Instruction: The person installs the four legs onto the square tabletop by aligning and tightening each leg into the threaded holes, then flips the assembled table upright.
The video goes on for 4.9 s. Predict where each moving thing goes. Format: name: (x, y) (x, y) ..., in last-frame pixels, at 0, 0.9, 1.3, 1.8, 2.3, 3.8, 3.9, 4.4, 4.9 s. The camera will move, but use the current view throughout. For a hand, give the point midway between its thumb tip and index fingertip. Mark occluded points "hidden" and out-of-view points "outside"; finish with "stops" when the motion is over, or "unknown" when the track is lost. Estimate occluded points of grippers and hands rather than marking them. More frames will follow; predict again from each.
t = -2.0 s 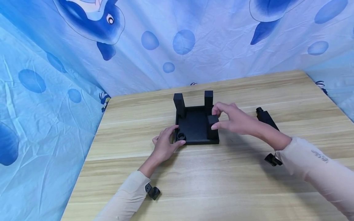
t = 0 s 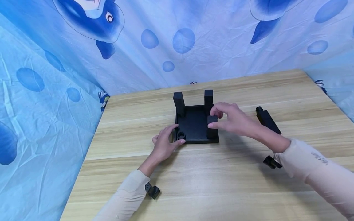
black table leg: (268, 122) (268, 122) (268, 122) (268, 122) (268, 122) (267, 123) (267, 124) (257, 122) (244, 113)
right hand: (208, 123) (207, 122) (208, 124) (218, 119) (240, 120) (271, 129) (270, 130) (255, 122) (244, 110)

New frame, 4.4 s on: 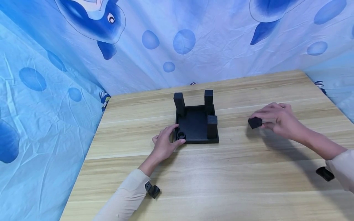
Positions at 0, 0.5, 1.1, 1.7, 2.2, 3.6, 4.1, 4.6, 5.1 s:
black table leg: (256, 122) (243, 112) (223, 105) (192, 111) (174, 126) stops
right hand: (255, 122) (244, 110) (223, 101) (189, 106) (170, 121) (167, 122) (167, 122) (168, 122) (168, 124)

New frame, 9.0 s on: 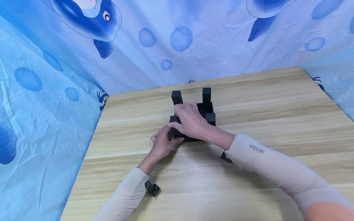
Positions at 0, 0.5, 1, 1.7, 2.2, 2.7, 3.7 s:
black square tabletop: (195, 123) (195, 123) (195, 123) (195, 123) (195, 122) (195, 122) (197, 111)
black table leg: (210, 122) (210, 122) (210, 122) (210, 122) (209, 122) (211, 120) (210, 77)
black table leg: (175, 125) (176, 126) (177, 127) (177, 127) (177, 127) (177, 126) (172, 88)
left hand: (178, 133) (178, 133) (168, 129) (167, 128) (168, 126) (166, 122) (165, 120)
right hand: (171, 123) (171, 121) (195, 102) (216, 121) (215, 123) (218, 117) (224, 110)

